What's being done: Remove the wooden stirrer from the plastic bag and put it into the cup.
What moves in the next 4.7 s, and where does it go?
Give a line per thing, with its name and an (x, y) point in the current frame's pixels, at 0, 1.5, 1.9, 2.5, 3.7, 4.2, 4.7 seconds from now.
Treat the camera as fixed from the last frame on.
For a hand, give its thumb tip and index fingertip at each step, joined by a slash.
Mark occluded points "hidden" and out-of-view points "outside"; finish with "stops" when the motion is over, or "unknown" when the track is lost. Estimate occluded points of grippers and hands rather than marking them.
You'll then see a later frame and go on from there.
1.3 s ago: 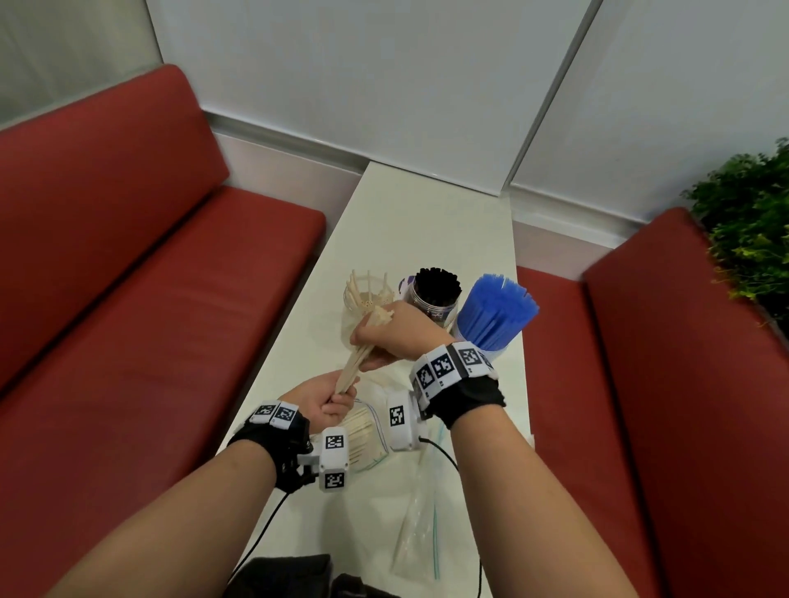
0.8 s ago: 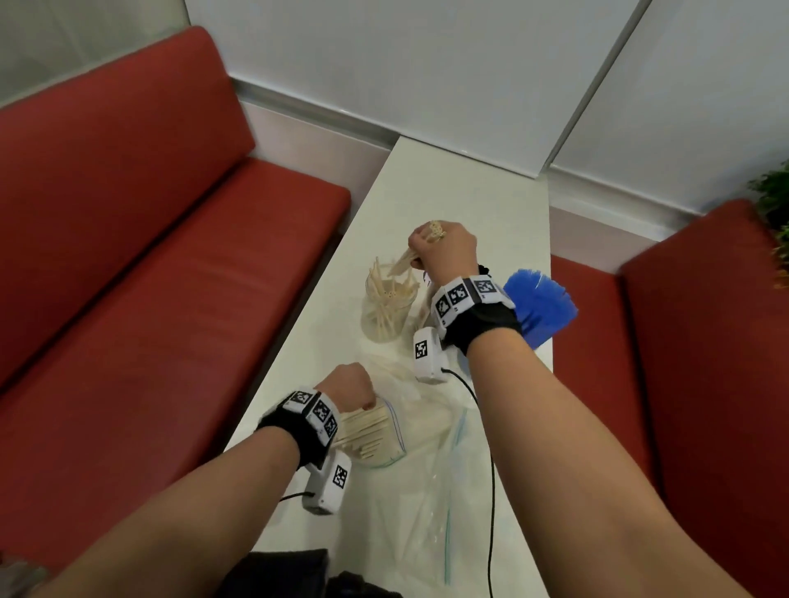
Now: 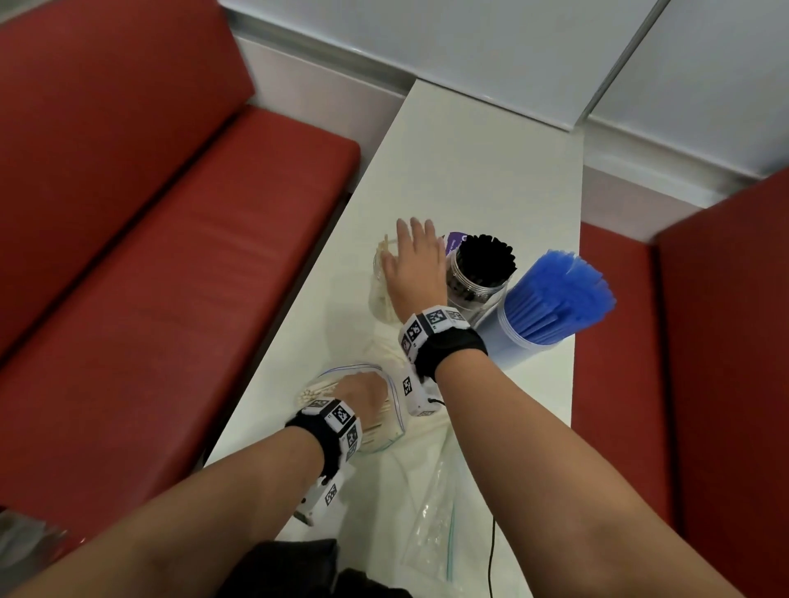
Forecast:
bunch of wooden stirrers: hidden hidden (409, 332) (444, 316) (439, 253) (420, 254) hidden
left hand: (372, 385)/(375, 377) (395, 336)/(386, 345) (513, 274)/(483, 300) (427, 316)/(441, 340) (360, 322)/(376, 342) (379, 405)/(374, 406) (367, 400)/(366, 395)
right hand: (388, 249)/(404, 222) (366, 366)/(364, 355) (370, 322)/(379, 334) (392, 268)/(436, 308) (439, 244)/(437, 245) (416, 247)/(412, 250) (393, 257)/(400, 231)

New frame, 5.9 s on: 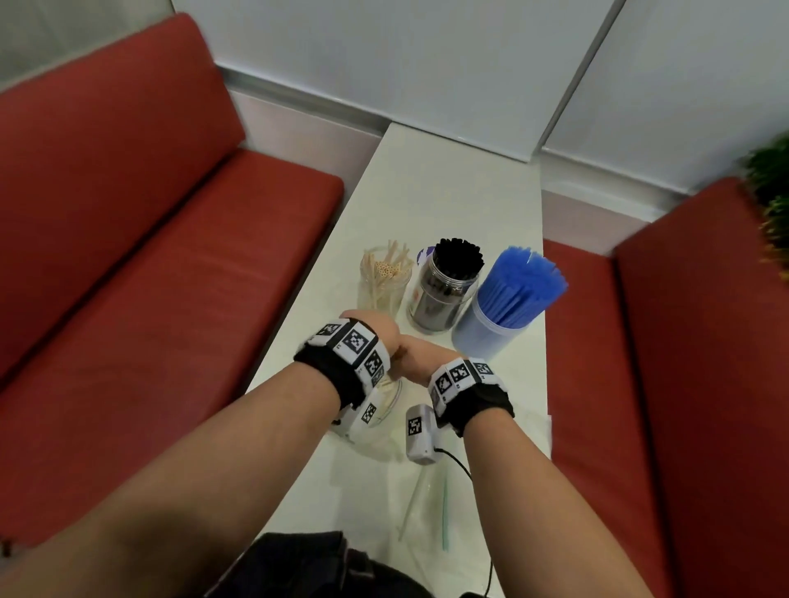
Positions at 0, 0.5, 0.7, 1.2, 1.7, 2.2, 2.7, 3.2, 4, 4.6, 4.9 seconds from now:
bunch of wooden stirrers: hidden (408, 315) (414, 305) (477, 216) (458, 268) (416, 308) (418, 215) (390, 262) hidden hidden hidden
left hand: (375, 346)/(372, 345) (461, 275)/(425, 273) (512, 222)/(467, 255) (455, 290)/(477, 313) (446, 290)/(469, 307) (402, 323)/(399, 334) (360, 353)/(365, 364) (368, 385)/(371, 385) (358, 388)/(364, 382) (362, 366)/(359, 368) (360, 329)/(355, 335)
right hand: (388, 376)/(371, 357) (374, 322)/(384, 332) (371, 300)/(388, 318) (412, 221)/(448, 261) (416, 229)/(437, 247) (412, 290)/(418, 299) (422, 206)/(419, 208) (386, 253)/(386, 258) (362, 272)/(385, 235) (376, 321)/(345, 306) (362, 376)/(352, 347)

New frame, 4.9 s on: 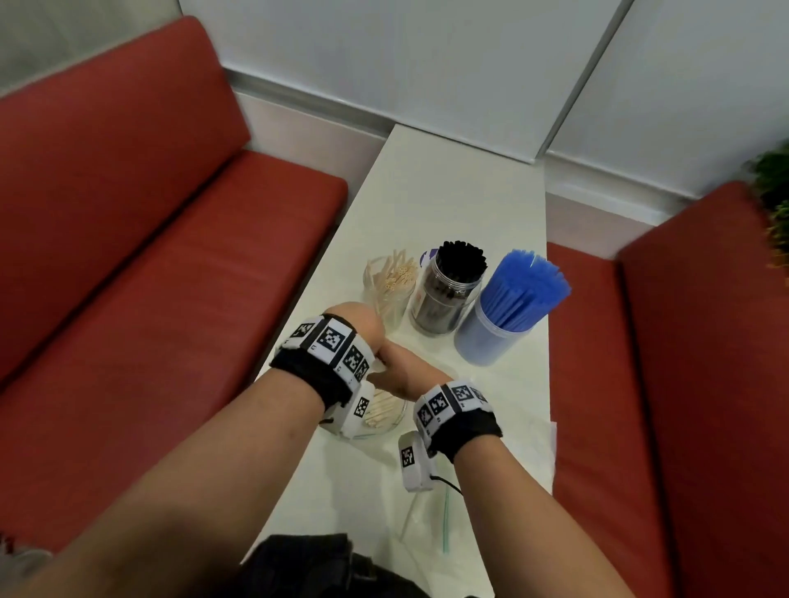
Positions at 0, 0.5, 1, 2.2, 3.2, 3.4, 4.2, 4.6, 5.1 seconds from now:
bunch of wooden stirrers: hidden (455, 262) (451, 260) (407, 249) hidden hidden hidden hidden hidden
bunch of wooden stirrers: hidden hidden hidden hidden hidden hidden (411, 315) (482, 226) (453, 270)
left hand: (362, 332)/(357, 337) (398, 201)/(411, 233) (445, 300)/(469, 319) (379, 370)/(377, 388) (374, 384)/(376, 381) (377, 381)/(378, 381) (444, 290)/(406, 296) (420, 276)/(443, 312) (445, 306)/(470, 325)
right hand: (364, 378)/(354, 349) (415, 253)/(430, 276) (412, 234)/(441, 260) (406, 237)/(404, 242) (362, 282)/(387, 247) (392, 252)/(401, 225) (382, 320)/(386, 339) (426, 218)/(452, 262) (412, 239)/(435, 260)

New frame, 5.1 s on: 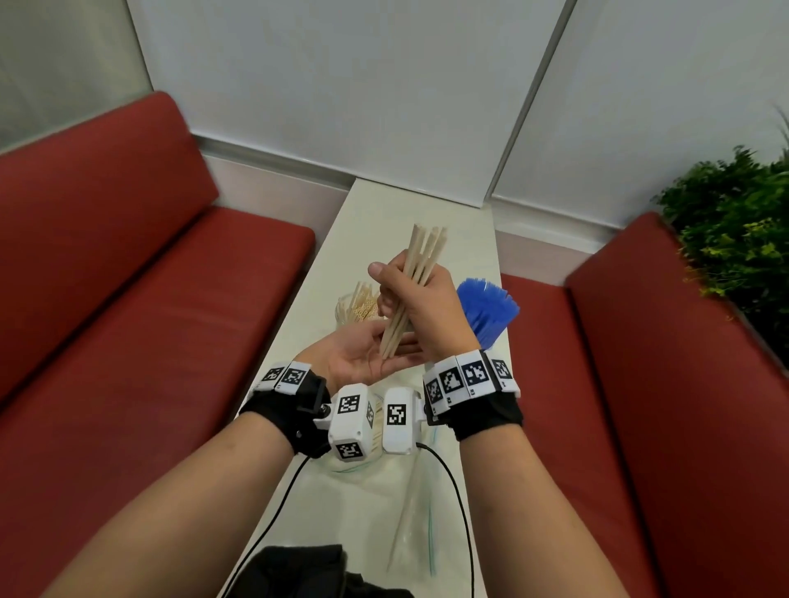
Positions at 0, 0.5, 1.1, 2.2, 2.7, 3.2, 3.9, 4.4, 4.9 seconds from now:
bunch of wooden stirrers: (409, 291) (404, 312) (383, 284) hidden hidden hidden hidden hidden hidden
bunch of wooden stirrers: hidden hidden hidden hidden hidden hidden (408, 292) (462, 215) (428, 274)
left hand: (408, 327)/(431, 340) (408, 347)/(409, 356) (346, 359)/(361, 369) (352, 422)/(352, 401) (343, 418)/(347, 412) (347, 372)/(343, 369) (419, 217)/(418, 219) (425, 296)/(456, 321) (424, 306)/(432, 315)
right hand: (374, 268)/(394, 284) (373, 277)/(401, 306) (379, 273)/(379, 278) (332, 312)/(350, 282) (349, 284)/(369, 259) (363, 394)/(342, 358) (378, 297)/(389, 317) (413, 217)/(439, 241) (405, 225)/(424, 234)

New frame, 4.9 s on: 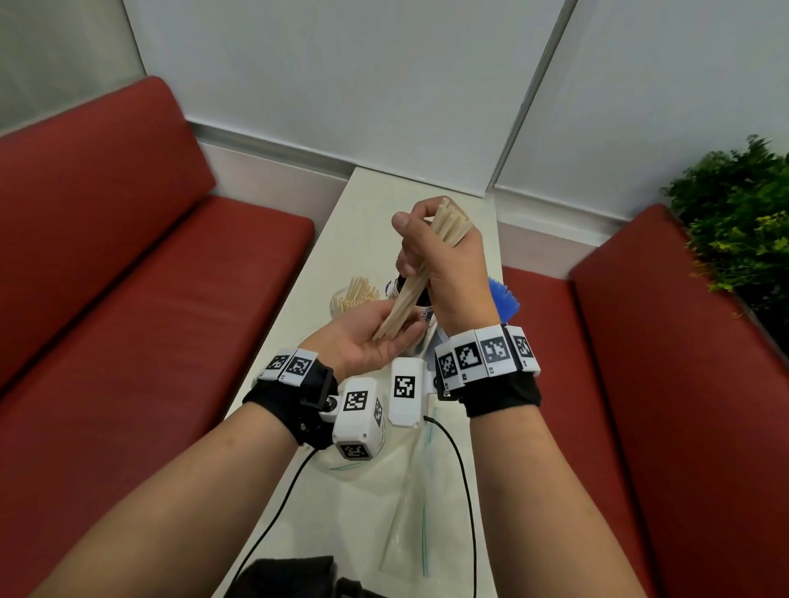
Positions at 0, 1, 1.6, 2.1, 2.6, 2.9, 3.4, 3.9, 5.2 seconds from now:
bunch of wooden stirrers: (420, 273) (369, 264) (351, 297) hidden hidden hidden hidden hidden hidden
bunch of wooden stirrers: hidden hidden hidden hidden hidden hidden hidden (391, 270) (378, 329)
left hand: (418, 304)/(426, 313) (348, 364)/(353, 380) (341, 416)/(344, 386) (338, 417)/(342, 388) (339, 428)/(341, 391) (340, 393)/(339, 386) (344, 352)/(338, 354) (328, 222)/(340, 246) (355, 352)/(362, 360)
right hand: (396, 220)/(416, 229) (375, 254)/(370, 256) (348, 283)/(353, 267) (329, 292)/(351, 259) (352, 274)/(364, 244) (349, 345)/(326, 321) (339, 384)/(341, 392) (361, 285)/(374, 308) (371, 314)/(374, 323)

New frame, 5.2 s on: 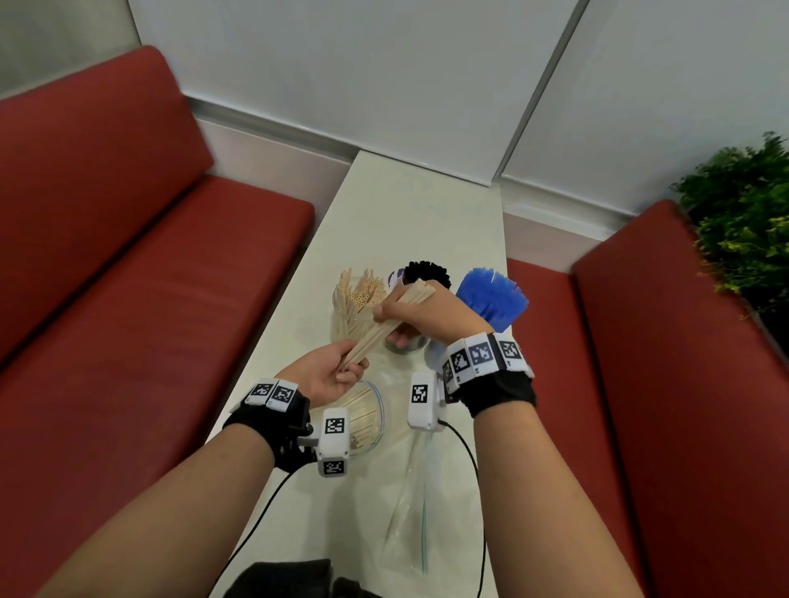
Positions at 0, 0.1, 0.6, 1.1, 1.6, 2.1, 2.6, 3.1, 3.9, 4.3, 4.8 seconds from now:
bunch of wooden stirrers: (385, 325) (388, 314) (378, 267) (356, 287) hidden hidden hidden hidden hidden hidden hidden
bunch of wooden stirrers: hidden hidden hidden hidden hidden hidden hidden (388, 290) (429, 263) (415, 293) (391, 311)
left hand: (360, 347)/(367, 356) (349, 351)/(363, 365) (355, 392)/(353, 397) (351, 415)/(351, 384) (344, 406)/(345, 402) (346, 383)/(346, 384) (354, 347)/(349, 342) (375, 179)/(378, 213) (426, 303)/(450, 315) (410, 311)/(414, 321) (383, 331)/(382, 337)
right hand: (379, 311)/(382, 320) (385, 298)/(389, 304) (378, 253)/(376, 259) (351, 268)/(361, 255) (332, 292)/(356, 258) (362, 348)/(339, 327) (337, 380)/(333, 379) (367, 296)/(382, 317) (388, 240)/(408, 262) (386, 248)/(405, 258) (376, 281)/(384, 305)

